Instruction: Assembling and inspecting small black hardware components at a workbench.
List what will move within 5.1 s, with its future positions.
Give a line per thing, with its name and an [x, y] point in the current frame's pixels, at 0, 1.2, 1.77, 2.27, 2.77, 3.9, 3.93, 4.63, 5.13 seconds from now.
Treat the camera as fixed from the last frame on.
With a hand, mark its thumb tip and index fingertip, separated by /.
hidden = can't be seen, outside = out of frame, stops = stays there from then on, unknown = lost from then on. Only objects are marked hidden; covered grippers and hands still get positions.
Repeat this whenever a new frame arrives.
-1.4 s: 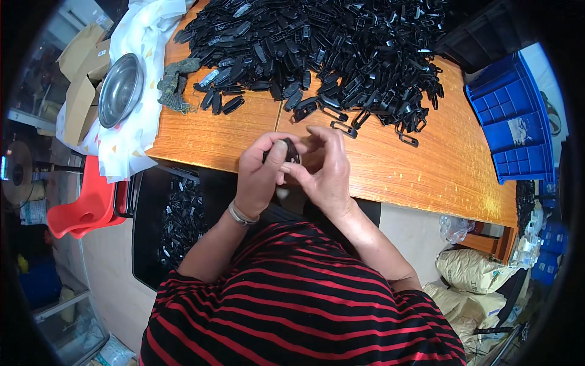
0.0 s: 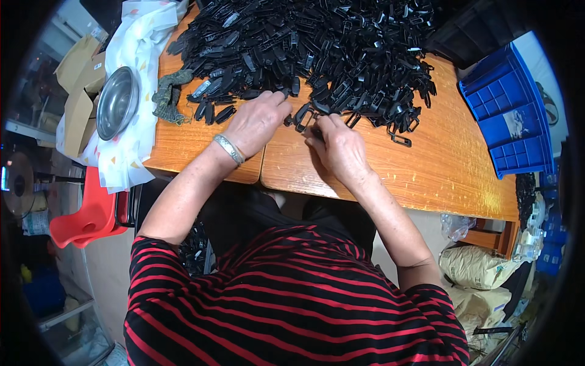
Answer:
black plastic loop frame: [312, 128] [307, 137] [302, 137] [303, 144] [303, 145] hidden hidden hidden hidden
black plastic insert: [226, 113] [226, 113] [226, 113] [226, 113] [226, 113] [228, 113] [229, 112] [265, 132] [269, 131]
black plastic loop frame: hidden hidden hidden hidden hidden [296, 118] [295, 118] [284, 129] [284, 131]
left hand: [279, 116]/[281, 112] [290, 142]/[295, 132] [287, 142]/[291, 127] [287, 148]/[292, 131] [288, 148]/[292, 130] [225, 120]/[220, 110] [225, 119]/[219, 111] [274, 141]/[270, 126] [266, 135]/[269, 122]
right hand: [311, 139]/[318, 129] [307, 142]/[306, 132] [302, 144]/[306, 133] [299, 153]/[303, 140] [300, 153]/[304, 139] [308, 125]/[298, 114] [307, 125]/[298, 114] [288, 139]/[293, 124] [283, 144]/[289, 130]

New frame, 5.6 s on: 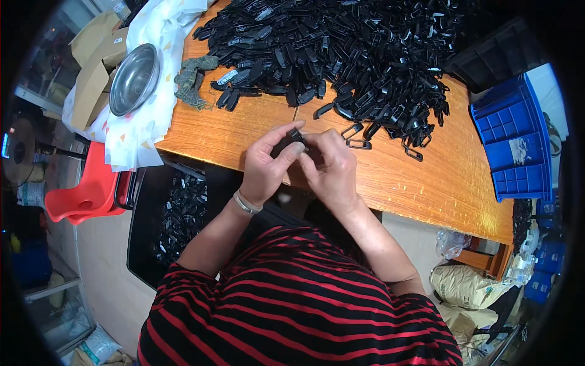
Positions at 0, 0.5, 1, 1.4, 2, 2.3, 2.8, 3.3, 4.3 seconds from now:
black plastic insert: [292, 138] [296, 159] hidden hidden hidden hidden hidden hidden hidden
black plastic loop frame: [302, 141] [299, 162] hidden hidden hidden hidden hidden hidden hidden
black plastic insert: [232, 100] [232, 100] [232, 100] [233, 96] [242, 116] [266, 125] [279, 123] [282, 127] hidden
black plastic loop frame: [323, 111] [323, 111] [327, 108] [327, 114] [315, 142] [289, 117] [290, 133] [290, 133] hidden
left hand: [298, 144]/[302, 125] [293, 140]/[303, 155] [192, 158]/[186, 153] [235, 102]/[228, 97] [238, 120]/[236, 108] [262, 133]/[258, 122] [271, 126]/[282, 119] [276, 132]/[280, 117] [271, 127]/[278, 133]
right hand: [300, 152]/[307, 139] [282, 167]/[292, 138] [320, 111]/[331, 103] [327, 113]/[335, 112] [319, 142]/[322, 129] [291, 123]/[299, 111] [289, 142]/[299, 132] [291, 140]/[295, 125] [314, 167]/[322, 142]

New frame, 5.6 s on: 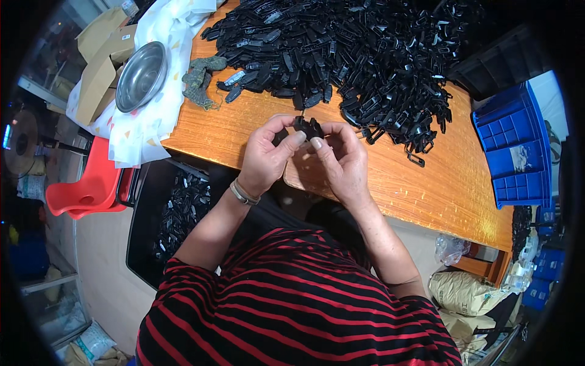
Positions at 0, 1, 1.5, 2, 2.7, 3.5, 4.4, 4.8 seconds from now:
black plastic insert: [301, 126] [297, 147] hidden hidden hidden hidden hidden hidden
black plastic loop frame: [314, 130] [302, 153] hidden hidden hidden hidden hidden hidden
black plastic loop frame: hidden [359, 135] [359, 135] [356, 128] [324, 133] [306, 122] [308, 131] [304, 143]
left hand: [302, 137]/[306, 124] [296, 143]/[307, 144] [237, 172]/[232, 186] [286, 105]/[292, 91] [283, 131]/[284, 115] [290, 126]/[293, 115] [293, 132]/[297, 115] [298, 140]/[301, 121]
right hand: [315, 140]/[317, 131] [294, 165]/[311, 138] [271, 194]/[273, 164] [361, 140]/[355, 128] [326, 144]/[328, 128] [308, 135]/[316, 123] [309, 140]/[314, 129] [303, 152]/[309, 139]

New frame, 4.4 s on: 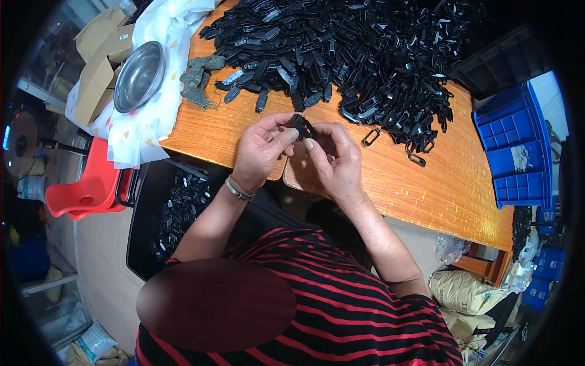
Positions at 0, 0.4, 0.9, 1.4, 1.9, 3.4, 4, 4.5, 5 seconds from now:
black plastic insert: [297, 124] [295, 135] [290, 156] hidden hidden hidden hidden hidden hidden
black plastic loop frame: [308, 131] [304, 143] [294, 162] hidden hidden hidden hidden hidden hidden
black plastic insert: [261, 102] [261, 102] [261, 102] [261, 102] [266, 96] [299, 134] [284, 166] hidden hidden
black plastic loop frame: [370, 137] [370, 137] [370, 137] [372, 138] [364, 137] [308, 140] [284, 172] hidden hidden
black plastic loop frame: hidden hidden hidden hidden hidden [378, 139] [378, 139] [372, 138] [343, 129]
left hand: [293, 132]/[297, 115] [298, 140]/[301, 121] [288, 139]/[299, 157] [227, 141]/[226, 128] [270, 99]/[257, 97] [301, 144]/[303, 126] [275, 144]/[285, 166] [218, 127]/[213, 123] [239, 99]/[232, 96]
right hand: [309, 140]/[314, 129] [303, 152]/[309, 139] [280, 170]/[292, 141] [385, 146]/[379, 134] [373, 149]/[369, 137] [308, 150]/[313, 137] [278, 185]/[289, 158] [372, 143]/[380, 139] [346, 136]/[349, 127]

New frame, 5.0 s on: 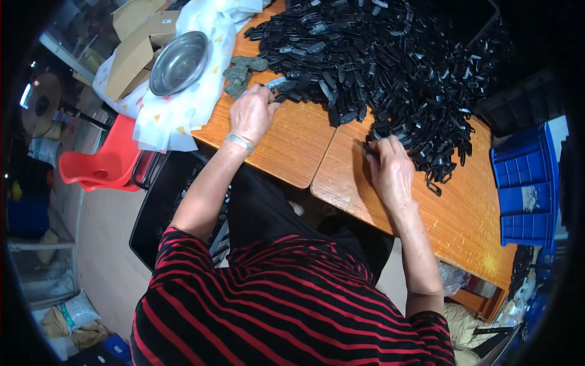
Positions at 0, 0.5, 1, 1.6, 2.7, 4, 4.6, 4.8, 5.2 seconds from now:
black plastic insert: [272, 97] [302, 126] [323, 130] [335, 141] [335, 163] hidden hidden hidden hidden
black plastic loop frame: [371, 149] [372, 152] [381, 139] [366, 141] [339, 170] hidden hidden hidden hidden
black plastic loop frame: hidden hidden [370, 150] hidden [377, 149] [360, 164] [363, 161] [362, 170] [357, 162]
left hand: [275, 104]/[269, 100] [299, 129]/[300, 115] [321, 137]/[323, 128] [331, 145]/[335, 134] [331, 149]/[343, 158] [280, 95]/[272, 91] [301, 111]/[293, 106] [301, 112]/[293, 107] [299, 106]/[296, 97]
right hand: [373, 156]/[377, 148] [372, 159]/[376, 146] [378, 149]/[388, 137] [365, 146]/[370, 132] [323, 169]/[342, 146] [370, 167]/[369, 158] [369, 166]/[371, 159] [366, 173]/[369, 164] [356, 166]/[361, 157]

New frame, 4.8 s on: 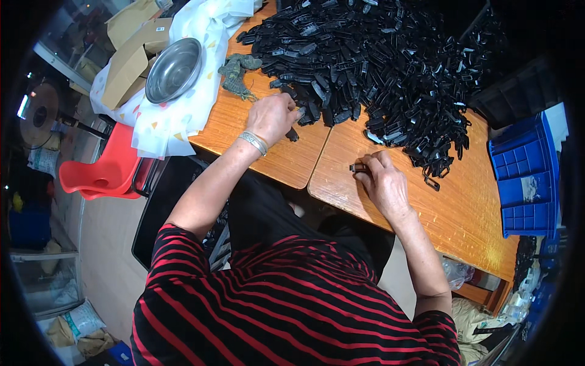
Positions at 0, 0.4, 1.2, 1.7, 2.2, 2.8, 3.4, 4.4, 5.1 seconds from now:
black plastic loop frame: [359, 168] [353, 160] [333, 141] [326, 160] hidden hidden hidden hidden hidden
black plastic insert: hidden [294, 100] [323, 135] [320, 155] hidden hidden hidden hidden hidden
black plastic insert: [292, 134] [292, 134] [292, 134] [292, 134] [292, 134] [295, 138] [320, 143] [324, 144] [296, 172]
black plastic loop frame: hidden hidden hidden hidden hidden [366, 144] [349, 134] [333, 151] [299, 178]
left hand: [297, 113]/[288, 109] [294, 108]/[291, 99] [319, 143]/[325, 126] [319, 145]/[328, 153] [284, 131]/[289, 143] [290, 145]/[287, 135] [322, 144]/[322, 134] [321, 152]/[324, 138] [295, 151]/[305, 166]
right hand: [364, 172]/[366, 162] [353, 165]/[358, 156] [331, 149]/[336, 137] [314, 168]/[332, 145] [351, 156]/[358, 141] [365, 150]/[371, 140] [352, 137]/[357, 120] [327, 157]/[337, 148] [289, 181]/[303, 158]

